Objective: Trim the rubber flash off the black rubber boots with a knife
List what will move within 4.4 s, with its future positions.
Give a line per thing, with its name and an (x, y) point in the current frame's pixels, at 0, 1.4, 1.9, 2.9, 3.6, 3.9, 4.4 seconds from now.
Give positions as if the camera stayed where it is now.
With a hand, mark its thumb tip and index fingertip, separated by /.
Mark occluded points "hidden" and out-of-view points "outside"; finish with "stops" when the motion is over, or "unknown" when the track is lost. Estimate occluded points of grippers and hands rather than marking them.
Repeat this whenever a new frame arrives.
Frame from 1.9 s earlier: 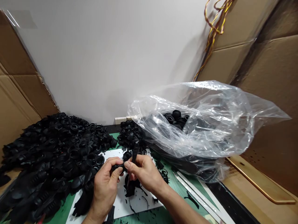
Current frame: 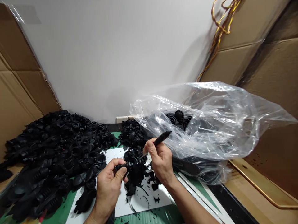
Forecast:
black-handled trimming knife: (156, 142) (128, 173) (143, 153) (140, 159) (141, 158) (141, 158) (139, 165)
right hand: (148, 142)/(146, 150) (134, 168)/(126, 168) (143, 155)/(141, 158) (125, 163)/(131, 168) (126, 163)/(131, 168) (126, 165)/(131, 168) (129, 166)/(129, 171)

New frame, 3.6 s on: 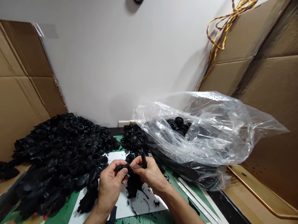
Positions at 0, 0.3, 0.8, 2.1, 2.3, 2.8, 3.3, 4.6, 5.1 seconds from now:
black-handled trimming knife: (144, 161) (144, 160) (142, 167) (148, 153) (137, 161) (184, 120) (172, 143) (148, 171) (155, 154)
black ribbed rubber boot: (133, 187) (133, 187) (133, 187) (133, 187) (133, 187) (133, 187) (132, 186) (127, 170) (126, 170)
left hand: (127, 167)/(126, 164) (126, 169)/(126, 165) (125, 169)/(127, 166) (127, 169)/(126, 164) (128, 167)/(126, 162) (124, 164)/(124, 159) (136, 179)/(133, 181) (133, 172)/(131, 173) (127, 166)/(126, 170)
right hand: (129, 164)/(134, 169) (129, 166)/(134, 169) (132, 167)/(132, 172) (141, 156)/(142, 161) (132, 163)/(133, 169) (190, 124)/(185, 120) (164, 144)/(158, 150) (139, 165)/(136, 169) (146, 155)/(144, 159)

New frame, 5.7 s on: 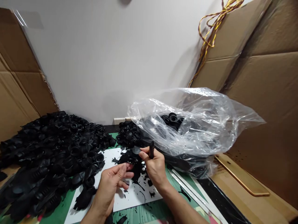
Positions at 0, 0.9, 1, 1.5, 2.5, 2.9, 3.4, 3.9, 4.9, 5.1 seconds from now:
black-handled trimming knife: (151, 151) (132, 158) (144, 147) (144, 145) (131, 166) (148, 147) (145, 155) (134, 159) (140, 151) (145, 148)
black ribbed rubber boot: (126, 169) (126, 172) (130, 175) (117, 163) (123, 167) (121, 167) (115, 165) (125, 169) (123, 164) (121, 165)
left hand: (126, 164)/(128, 165) (127, 177)/(134, 174) (128, 174)/(131, 167) (117, 157)/(116, 163) (127, 163)/(124, 165) (121, 161)/(124, 164) (115, 158)/(116, 159) (123, 158)/(127, 170) (119, 156)/(122, 160) (124, 160)/(121, 157)
right hand: (139, 153)/(138, 154) (134, 155)/(136, 161) (139, 147)/(142, 153) (138, 148)/(140, 154) (130, 164)/(128, 168) (144, 145)/(146, 150) (138, 153)/(136, 156) (129, 163)/(130, 167) (132, 153)/(133, 159) (138, 149)/(134, 155)

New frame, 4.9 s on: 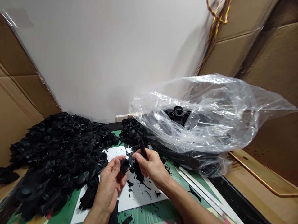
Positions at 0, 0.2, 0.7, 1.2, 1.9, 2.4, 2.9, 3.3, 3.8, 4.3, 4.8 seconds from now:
black-handled trimming knife: (142, 150) (147, 147) (137, 155) (138, 154) (149, 155) (148, 156) (153, 155) (153, 149) (147, 159) (147, 159) (148, 157)
black ribbed rubber boot: (124, 166) (122, 166) (126, 165) (123, 167) (124, 168) (125, 169) (127, 173) stops
left hand: (120, 157)/(124, 160) (125, 161)/(124, 157) (130, 167)/(126, 158) (126, 165)/(124, 162) (129, 167)/(127, 163) (130, 167)/(127, 165) (133, 171)/(130, 169) (132, 170)/(128, 167) (133, 171)/(129, 168) (133, 172)/(131, 170) (133, 172)/(131, 170)
right hand: (134, 152)/(135, 158) (139, 149)/(136, 154) (129, 162)/(133, 167) (132, 159)/(134, 163) (139, 158)/(136, 157) (135, 159)/(135, 161) (142, 152)/(139, 156) (142, 151)/(141, 154) (134, 164)/(133, 165) (135, 163)/(134, 166) (137, 160)/(136, 163)

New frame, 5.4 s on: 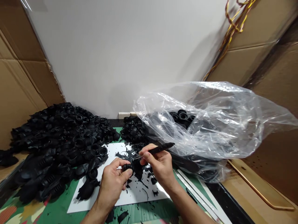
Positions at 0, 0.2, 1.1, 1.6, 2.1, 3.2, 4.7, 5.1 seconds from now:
black-handled trimming knife: (155, 151) (149, 154) (156, 146) (156, 146) (151, 155) (159, 149) (140, 150) (138, 157)
black ribbed rubber boot: (127, 167) (127, 168) (128, 168) (127, 164) (127, 165) (127, 165) (131, 161) (125, 161)
left hand: (133, 168)/(131, 165) (134, 168)/(131, 166) (133, 170)/(131, 166) (131, 165)/(128, 160) (132, 166)/(128, 161) (131, 166)/(128, 161) (131, 168)/(128, 155) (123, 156)/(125, 168)
right hand: (144, 151)/(142, 154) (140, 156)/(138, 157) (145, 146)/(144, 149) (147, 147)/(144, 151) (139, 158)/(137, 160) (147, 150)/(144, 154) (133, 156)/(141, 162) (128, 165)/(132, 167)

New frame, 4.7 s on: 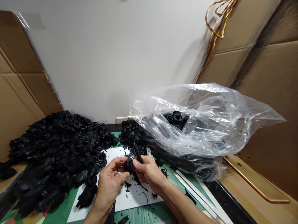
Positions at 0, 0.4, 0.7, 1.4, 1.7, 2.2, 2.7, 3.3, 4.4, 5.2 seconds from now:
black-handled trimming knife: (138, 154) (136, 160) (136, 159) (137, 158) (138, 157) (140, 155) (139, 154) (139, 155) (147, 157) (153, 157)
black ribbed rubber boot: (129, 165) (124, 166) (126, 166) (126, 165) (127, 167) (130, 167) (128, 168) (124, 168) (123, 172) (123, 173)
left hand: (130, 172)/(127, 160) (121, 160)/(124, 173) (130, 170)/(124, 159) (130, 169)/(125, 160) (126, 163)/(126, 168) (132, 172)/(130, 160) (128, 168)/(127, 163) (128, 169)/(127, 169) (128, 171)/(128, 171) (128, 171)/(129, 172)
right hand: (131, 160)/(139, 165) (126, 169)/(131, 171) (129, 165)/(133, 168) (128, 164)/(133, 169) (129, 163)/(136, 167) (132, 160)/(138, 166) (131, 161)/(138, 167) (131, 159)/(137, 166) (136, 160)/(136, 162) (143, 156)/(141, 158)

